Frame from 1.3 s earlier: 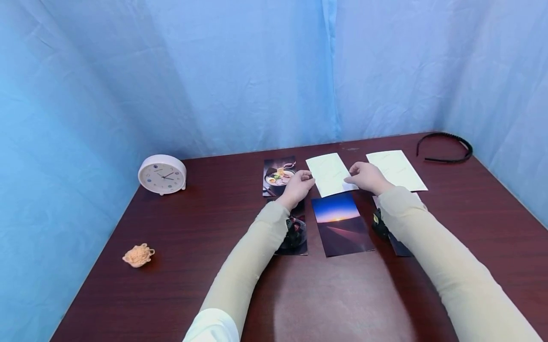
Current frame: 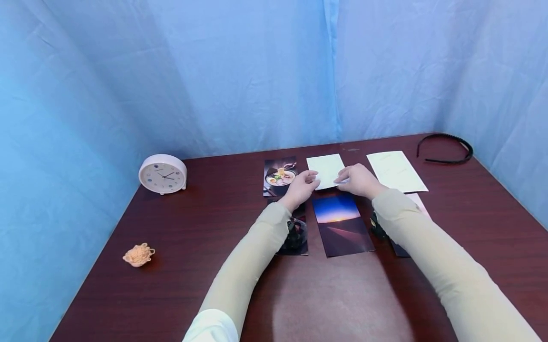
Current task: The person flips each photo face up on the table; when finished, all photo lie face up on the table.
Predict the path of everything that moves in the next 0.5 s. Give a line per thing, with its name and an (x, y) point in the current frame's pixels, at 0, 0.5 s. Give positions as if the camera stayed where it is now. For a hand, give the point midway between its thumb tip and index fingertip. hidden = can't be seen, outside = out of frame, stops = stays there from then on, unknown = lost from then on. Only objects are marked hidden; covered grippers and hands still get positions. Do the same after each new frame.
photo of group in dark suits: (327, 171) (326, 157)
left hand: (323, 176) (313, 165)
right hand: (340, 183) (344, 170)

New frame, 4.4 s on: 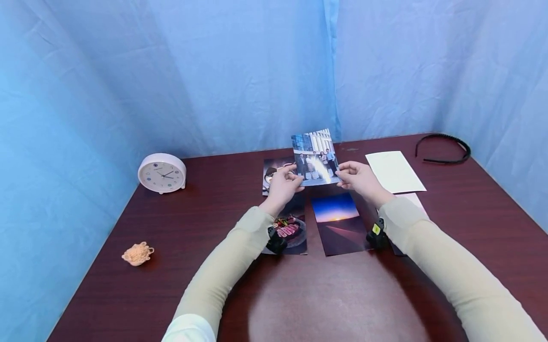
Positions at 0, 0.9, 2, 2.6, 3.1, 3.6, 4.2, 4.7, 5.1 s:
photo of group in dark suits: (316, 158) (323, 166) stops
bright family portrait photo: (396, 171) (396, 171) (396, 171) (396, 171) (396, 171) (396, 171) (396, 171) (393, 172) (384, 173)
left hand: (304, 171) (311, 176) (315, 186) (314, 179) (322, 178) (326, 179) (333, 175) (339, 172) (349, 174)
right hand: (340, 170) (346, 177) (349, 181) (349, 180) (368, 173) (404, 172) (420, 177) (412, 180) (401, 180)

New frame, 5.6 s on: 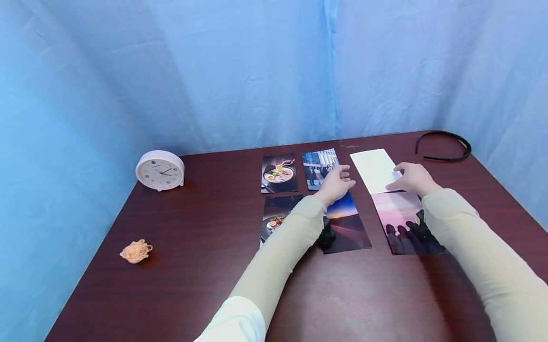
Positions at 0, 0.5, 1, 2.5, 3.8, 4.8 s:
bright family portrait photo: (377, 170) (370, 170) (368, 171) (372, 149) (351, 155) (358, 160)
left hand: (356, 174) (359, 174) (361, 175) (353, 170) (343, 167) (348, 180)
right hand: (394, 179) (389, 179) (382, 180) (393, 162) (377, 167) (378, 179)

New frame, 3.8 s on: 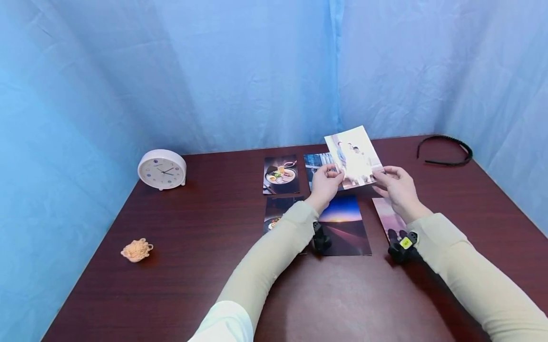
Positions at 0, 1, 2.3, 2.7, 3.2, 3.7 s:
bright family portrait photo: (355, 158) (361, 163) (373, 164) (372, 166) (371, 166) hidden
left hand: (345, 169) (350, 182) (362, 178) stops
right hand: (380, 170) (380, 182) (396, 174) stops

